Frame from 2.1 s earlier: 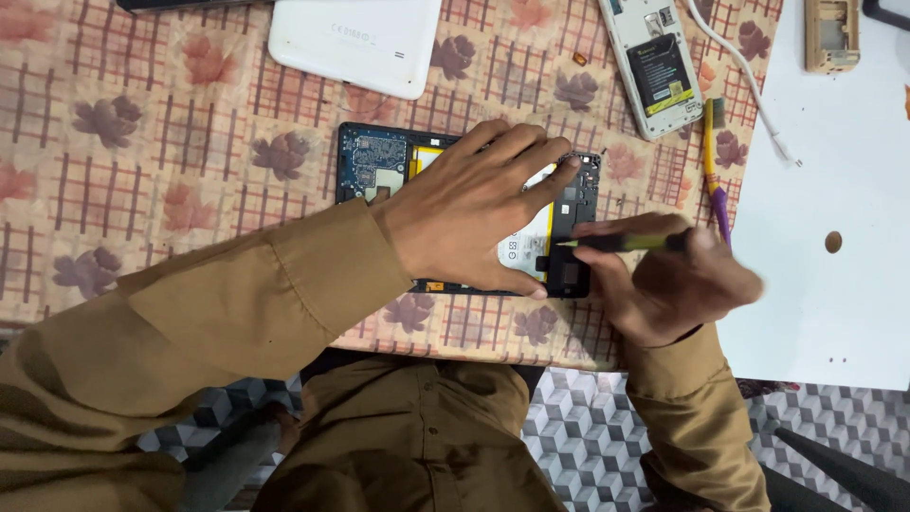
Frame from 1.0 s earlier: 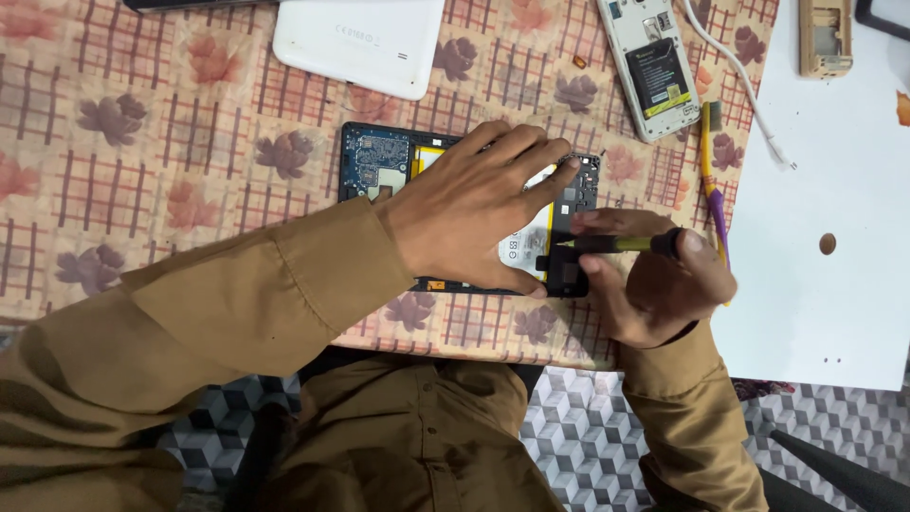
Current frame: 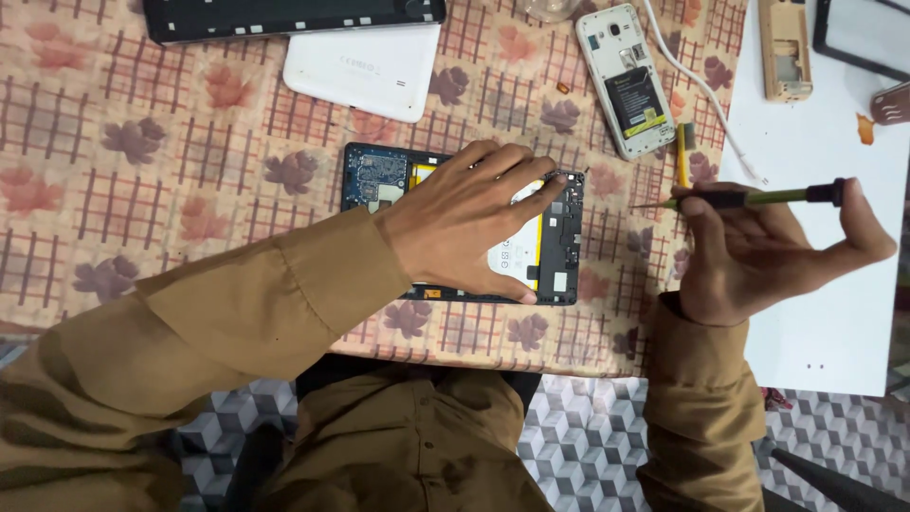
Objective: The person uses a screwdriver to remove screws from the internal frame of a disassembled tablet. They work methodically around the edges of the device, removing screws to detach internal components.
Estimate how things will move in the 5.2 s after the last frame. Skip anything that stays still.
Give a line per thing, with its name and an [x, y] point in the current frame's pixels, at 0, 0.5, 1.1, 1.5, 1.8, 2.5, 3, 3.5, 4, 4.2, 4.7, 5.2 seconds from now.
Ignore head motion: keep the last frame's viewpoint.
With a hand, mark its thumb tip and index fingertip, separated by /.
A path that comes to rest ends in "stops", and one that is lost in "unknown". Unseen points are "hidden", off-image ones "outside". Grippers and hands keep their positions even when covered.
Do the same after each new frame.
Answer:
green and black screwdriver: [742, 198] [708, 196] [687, 161] [696, 158] [704, 154] [692, 160] [696, 169] [679, 191] [683, 187] [697, 180] [674, 180] [668, 184]
opened tablet with exposed battery: [462, 225] [461, 221] [458, 222] [455, 225] [456, 228] [456, 244] [452, 233] [450, 220] stops
left hand: [522, 301]/[553, 178] [524, 298]/[553, 174] [519, 296]/[557, 175] [510, 302]/[562, 187] [502, 316]/[562, 210] [498, 352]/[578, 243] [505, 336]/[584, 223] [499, 316]/[578, 205] [514, 310]/[583, 197] [536, 285]/[573, 192] [553, 241]/[568, 194] [552, 236]/[559, 209]
right hand: [699, 193]/[831, 185] [675, 186]/[782, 184] [650, 157]/[760, 152] [660, 155]/[768, 152] [667, 149]/[774, 142] [664, 157]/[767, 145] [670, 163]/[766, 154] [658, 194]/[754, 156] [665, 184]/[764, 155] [672, 184]/[780, 151] [644, 183]/[758, 155] [635, 187]/[748, 157]

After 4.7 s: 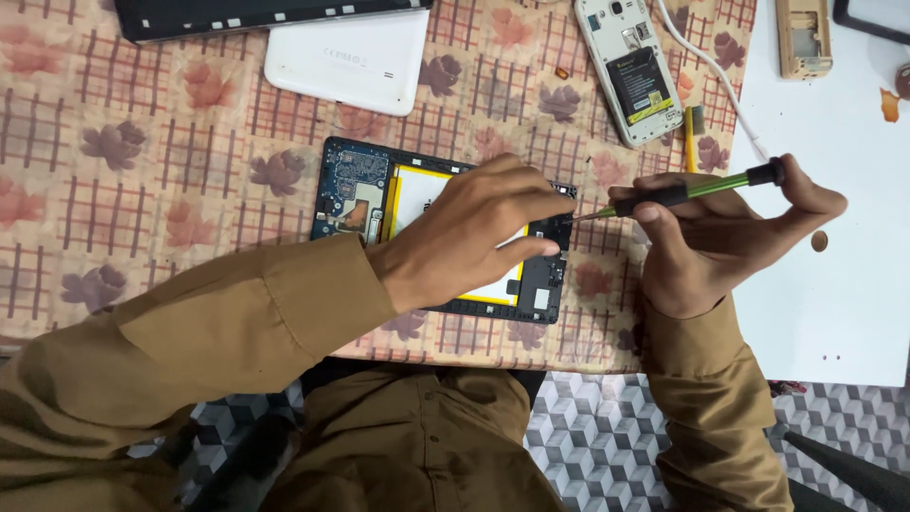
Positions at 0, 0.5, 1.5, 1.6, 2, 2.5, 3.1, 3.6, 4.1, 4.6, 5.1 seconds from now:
green and black screwdriver: [685, 193] [679, 198] [686, 207] [686, 207] [684, 214] [683, 215] [687, 252] [692, 257] [698, 255] [692, 248] [689, 251]
left hand: [555, 256]/[570, 206] [554, 251]/[561, 222] [555, 247]/[556, 235] [555, 246]/[556, 234] [556, 244]/[556, 234] [560, 246]/[558, 232] [532, 253]/[549, 178] [532, 238]/[536, 176] [530, 234]/[536, 179] [531, 232]/[537, 180] [532, 225]/[532, 178]
right hand: [653, 195]/[779, 169] [642, 200]/[767, 171] [644, 212]/[780, 186] [643, 214]/[778, 189] [642, 219]/[781, 198] [638, 222]/[783, 195] [668, 239]/[786, 221] [661, 257]/[783, 245] [661, 250]/[791, 246] [662, 243]/[797, 231] [649, 248]/[782, 224]

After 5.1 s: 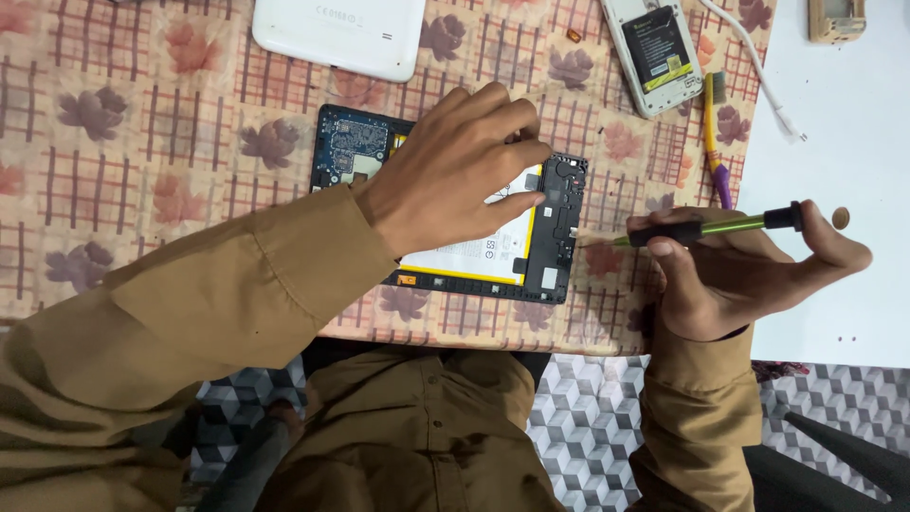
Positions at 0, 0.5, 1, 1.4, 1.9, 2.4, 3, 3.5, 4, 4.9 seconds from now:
green and black screwdriver: [697, 230] [689, 230] [679, 228] [664, 253] [650, 250] [644, 244] [655, 239] [646, 252] [652, 252] [649, 236]
right hand: [655, 228]/[796, 203] [658, 227]/[787, 204] [644, 231]/[762, 218] [626, 250]/[718, 257] [617, 253]/[707, 262] [615, 251]/[714, 238] [637, 242]/[724, 229] [607, 259]/[721, 252] [612, 252]/[718, 248] [602, 247]/[714, 237]

